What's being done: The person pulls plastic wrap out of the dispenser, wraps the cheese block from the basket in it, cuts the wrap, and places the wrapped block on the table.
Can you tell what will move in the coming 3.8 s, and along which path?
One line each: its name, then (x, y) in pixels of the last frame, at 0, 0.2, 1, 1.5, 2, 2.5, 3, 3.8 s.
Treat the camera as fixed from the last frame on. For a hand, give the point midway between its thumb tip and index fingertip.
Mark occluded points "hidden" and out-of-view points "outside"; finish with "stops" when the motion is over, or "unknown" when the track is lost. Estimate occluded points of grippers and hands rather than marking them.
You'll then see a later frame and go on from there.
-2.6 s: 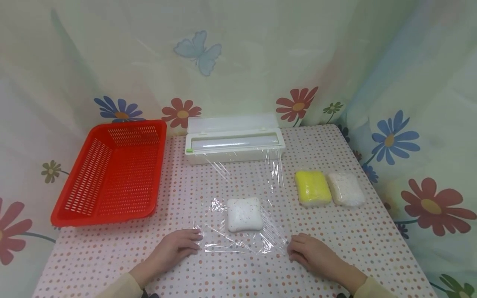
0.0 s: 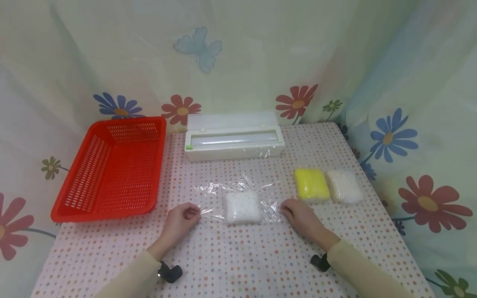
white and tan cheese block: (242, 208) (242, 208) (242, 208) (242, 208) (242, 207) (242, 201) (241, 186) (240, 176)
clear plastic wrap sheet: (239, 194) (240, 193) (239, 192) (239, 192) (239, 190) (239, 187) (239, 179) (239, 173)
left hand: (210, 215) (211, 215) (210, 217) (221, 213) (241, 219) (240, 205) (238, 182) (235, 166)
right hand: (292, 211) (291, 211) (291, 210) (283, 210) (263, 219) (263, 206) (263, 181) (263, 163)

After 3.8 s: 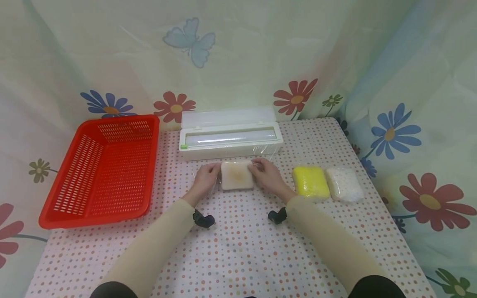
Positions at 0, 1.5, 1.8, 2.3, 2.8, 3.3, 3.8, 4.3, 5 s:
white and tan cheese block: (237, 175) (236, 169) (236, 169) (236, 169) (236, 168) (234, 165) (235, 165) (235, 165) (237, 157)
left hand: (231, 166) (231, 168) (234, 169) (233, 169) (237, 177) (235, 172) (235, 172) (223, 161) (202, 142)
right hand: (261, 162) (269, 164) (265, 166) (263, 166) (257, 175) stops

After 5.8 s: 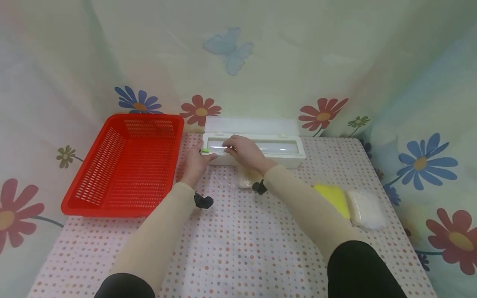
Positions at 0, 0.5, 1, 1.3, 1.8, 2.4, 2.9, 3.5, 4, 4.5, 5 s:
green slide cutter: (205, 151) (204, 151) (204, 151) (208, 151) (232, 153) (270, 153) (281, 153) (299, 154) stops
right hand: (235, 149) (213, 150) (215, 152) (219, 152) (241, 154) (278, 155) (290, 155) (307, 155) (310, 156) (312, 153) (300, 163)

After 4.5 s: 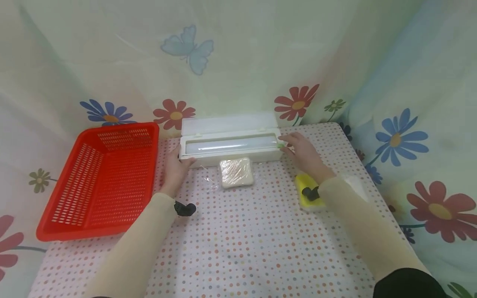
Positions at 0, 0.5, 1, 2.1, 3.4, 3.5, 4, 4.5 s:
left hand: (200, 150) (199, 157) (212, 166) (232, 169) (234, 169) (234, 170) (230, 171) (233, 168)
right hand: (290, 144) (280, 155) (275, 158) (263, 164) stops

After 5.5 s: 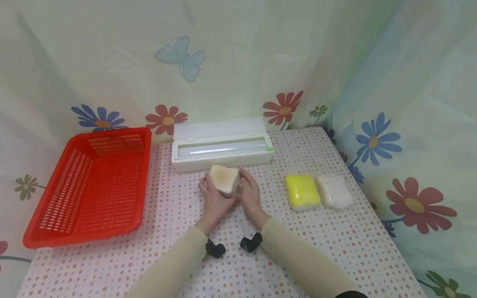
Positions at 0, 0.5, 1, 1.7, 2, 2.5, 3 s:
white and tan cheese block: (224, 180) (233, 195) (233, 198) (233, 195) (231, 185) (231, 183) (233, 192)
clear plastic wrap sheet: (224, 180) (233, 196) (233, 199) (233, 197) (231, 185) (231, 183) (233, 192)
left hand: (235, 183) (239, 194) (236, 199) (234, 193) (231, 185) (228, 175) (235, 193)
right hand: (252, 174) (254, 188) (250, 197) (250, 192) (252, 180) (252, 172) (255, 177)

